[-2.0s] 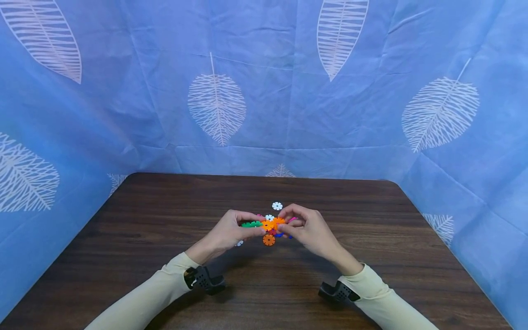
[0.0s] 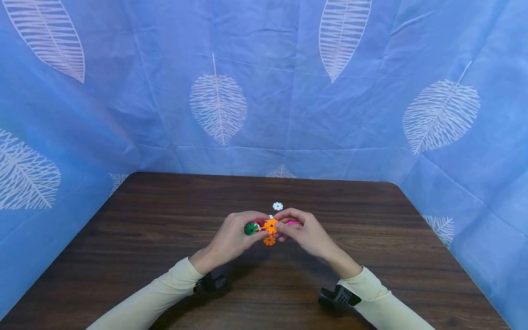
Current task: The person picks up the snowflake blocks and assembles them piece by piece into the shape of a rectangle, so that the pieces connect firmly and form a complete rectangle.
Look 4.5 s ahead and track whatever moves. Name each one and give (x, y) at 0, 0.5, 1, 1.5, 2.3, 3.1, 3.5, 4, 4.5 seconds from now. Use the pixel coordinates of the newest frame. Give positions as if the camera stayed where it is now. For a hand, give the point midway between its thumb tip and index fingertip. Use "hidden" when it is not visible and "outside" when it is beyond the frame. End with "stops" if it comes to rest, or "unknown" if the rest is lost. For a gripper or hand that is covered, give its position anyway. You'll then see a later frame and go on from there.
orange snowflake block: (271, 225) (268, 222) (269, 222) (269, 222) (264, 212) (268, 221) (271, 225) stops
blue snowflake block: hidden (290, 234) (289, 234) (292, 237) (292, 235) (287, 219) (284, 220) (281, 223) (280, 224)
left hand: (276, 229) (273, 225) (273, 225) (273, 225) (267, 216) (271, 223) (274, 227) (275, 229) (273, 231)
right hand: (282, 224) (296, 225) (297, 234) (297, 236) (295, 234) (295, 219) (292, 221) (289, 225) (287, 224)

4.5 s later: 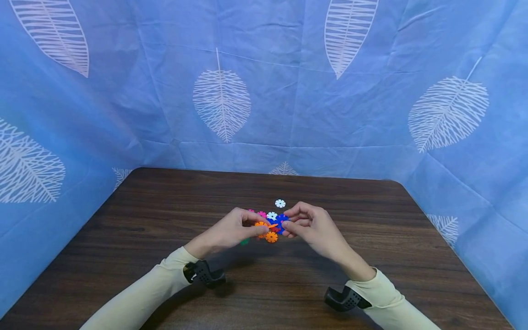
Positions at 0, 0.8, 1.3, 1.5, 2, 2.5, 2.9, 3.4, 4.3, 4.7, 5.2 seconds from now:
multicolored snowflake block assembly: (257, 228) (247, 244) (248, 244) (247, 245) (246, 244) (243, 236) (242, 233) (241, 232) (242, 238) (242, 236) (238, 233)
orange snowflake block: (272, 226) (272, 228) (272, 229) (272, 230) (272, 228) (266, 217) (263, 212) (260, 209) (256, 214) (254, 213) (254, 218)
blue snowflake block: (282, 222) (280, 224) (281, 224) (280, 225) (279, 224) (274, 213) (269, 207) (266, 203) (263, 205) stops
pink snowflake block: (294, 219) (294, 219) (294, 219) (294, 219) (294, 219) (294, 219) (294, 219) (294, 219) (298, 220) (298, 217) (285, 213)
left hand: (275, 229) (275, 232) (275, 233) (275, 234) (275, 231) (270, 220) (268, 215) (266, 210) stops
right hand: (290, 222) (289, 224) (289, 224) (288, 224) (287, 223) (291, 215) (304, 208) (304, 212) (301, 219) (302, 218) (291, 212)

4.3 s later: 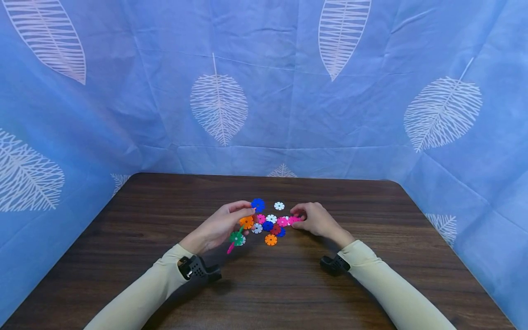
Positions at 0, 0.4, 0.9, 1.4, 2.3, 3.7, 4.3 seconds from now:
multicolored snowflake block assembly: (238, 237) (239, 235) (234, 232) (242, 233) (248, 225) (255, 267) (254, 267)
orange snowflake block: (252, 214) (250, 213) (250, 217) (254, 220) (255, 222) (261, 247) (257, 246)
blue snowflake block: (258, 205) (256, 204) (257, 207) (266, 218) (267, 223) (265, 237) (257, 235)
pink snowflake block: (294, 220) (294, 217) (279, 213) (279, 211) (276, 218) (269, 228) (259, 226)
left hand: (262, 210) (259, 209) (260, 208) (269, 219) (269, 224) (272, 225) (262, 224)
right hand: (298, 219) (298, 217) (286, 212) (285, 210) (282, 218) (278, 224) (280, 243)

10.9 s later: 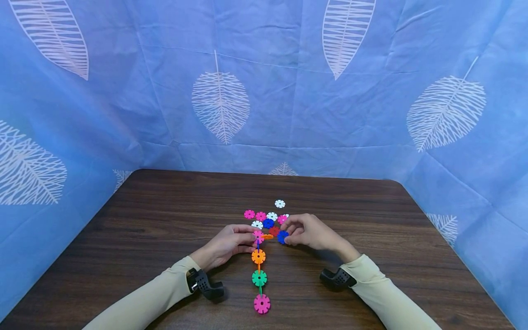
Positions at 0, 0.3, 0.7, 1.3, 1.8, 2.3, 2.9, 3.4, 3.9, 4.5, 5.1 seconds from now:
red snowflake block: (274, 231) (274, 231) (274, 231) (274, 231) (274, 231) (274, 231) (274, 231) (277, 233) (282, 234) (285, 234) (287, 235)

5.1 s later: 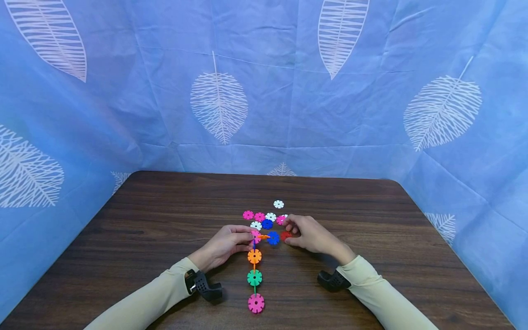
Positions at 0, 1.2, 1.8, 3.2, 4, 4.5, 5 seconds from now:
right hand: (290, 234) (290, 230) (291, 236) (286, 240) (286, 239) (288, 241) (302, 216)

